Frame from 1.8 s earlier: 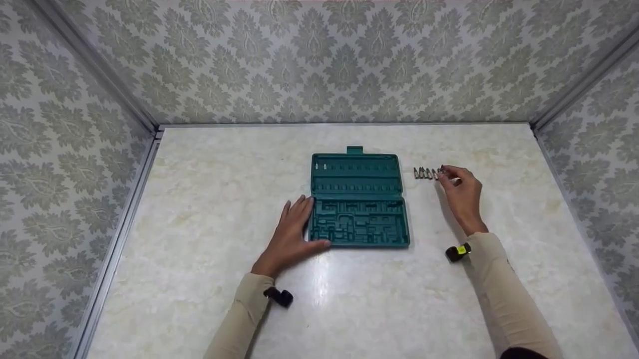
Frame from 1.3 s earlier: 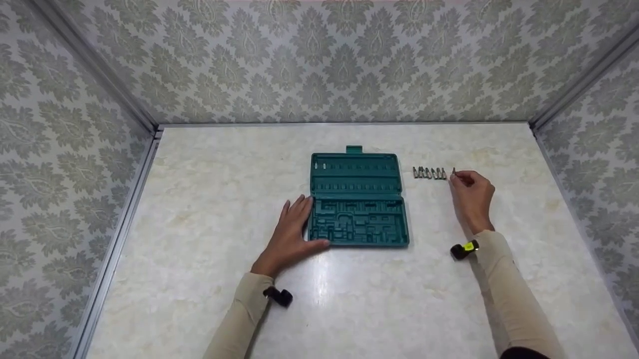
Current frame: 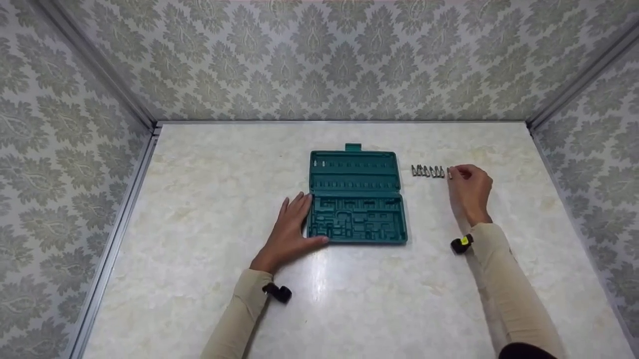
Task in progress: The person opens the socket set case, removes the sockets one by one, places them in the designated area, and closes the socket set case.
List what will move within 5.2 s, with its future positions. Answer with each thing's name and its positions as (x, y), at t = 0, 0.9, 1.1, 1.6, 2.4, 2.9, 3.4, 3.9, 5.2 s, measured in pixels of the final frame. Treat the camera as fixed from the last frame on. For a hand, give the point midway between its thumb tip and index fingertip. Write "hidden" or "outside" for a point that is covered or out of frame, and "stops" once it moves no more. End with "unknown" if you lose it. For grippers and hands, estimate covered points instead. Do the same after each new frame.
small metal bit socket: (323, 164) (323, 164) (323, 164) (323, 164) (323, 164) (325, 162) (325, 161) (332, 150) (408, 171)
right hand: (445, 166) (414, 168) (393, 167) (352, 165) (318, 161) (317, 161) (318, 160) (325, 149) (401, 171)

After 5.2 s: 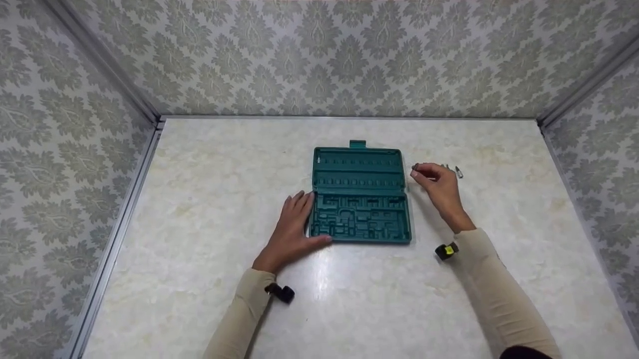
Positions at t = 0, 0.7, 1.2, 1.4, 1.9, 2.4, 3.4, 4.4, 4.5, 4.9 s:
small metal bit socket: (413, 170) (454, 171) (468, 169) (464, 169) (458, 172) stops
right hand: (406, 169) (445, 168) (459, 166) (456, 166) (451, 168) (451, 164) (373, 158) (321, 157) (318, 156) (312, 157)

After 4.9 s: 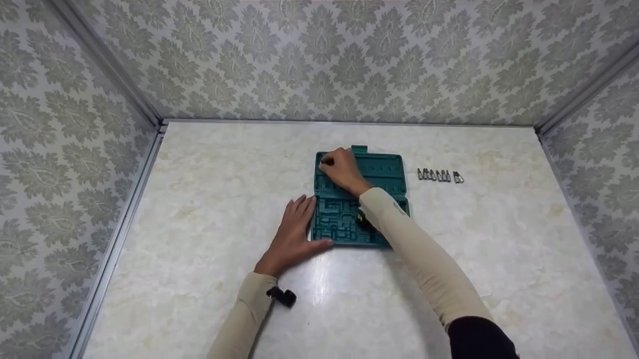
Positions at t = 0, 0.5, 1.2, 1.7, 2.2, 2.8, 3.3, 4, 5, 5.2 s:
small metal bit socket: (321, 164) (321, 164) (322, 163) (327, 150) (369, 154) (408, 170) (432, 175) (463, 174) stops
right hand: (314, 161) (315, 161) (315, 161) (321, 149) (363, 155) (400, 169) (425, 172) (454, 172) stops

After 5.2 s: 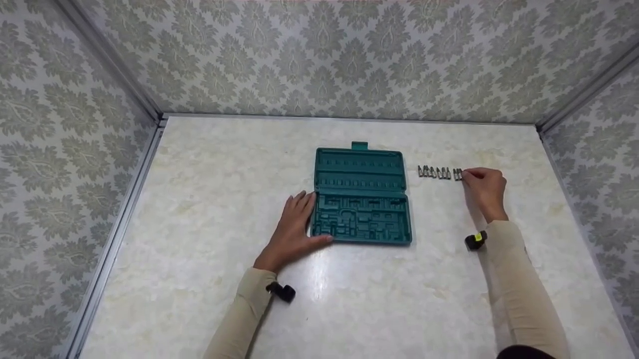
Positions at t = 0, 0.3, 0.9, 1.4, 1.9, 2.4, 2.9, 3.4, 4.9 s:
teal socket set case: (361, 195) (361, 195) (361, 195) (361, 195) (361, 195) (362, 196) (362, 194) (364, 193) (367, 213)
right hand: (457, 169) (457, 169) (440, 174) (407, 171) (396, 155) (390, 152) (396, 143) (405, 143) (412, 193)

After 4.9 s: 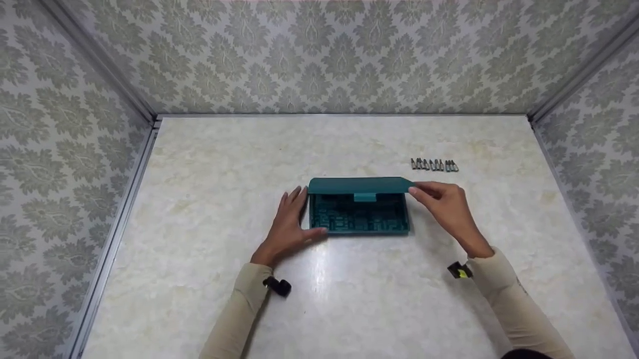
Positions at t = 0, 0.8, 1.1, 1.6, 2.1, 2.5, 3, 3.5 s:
right hand: (404, 185) (402, 197) (402, 200) (403, 203) (400, 210) (393, 208) (359, 214) (359, 207)

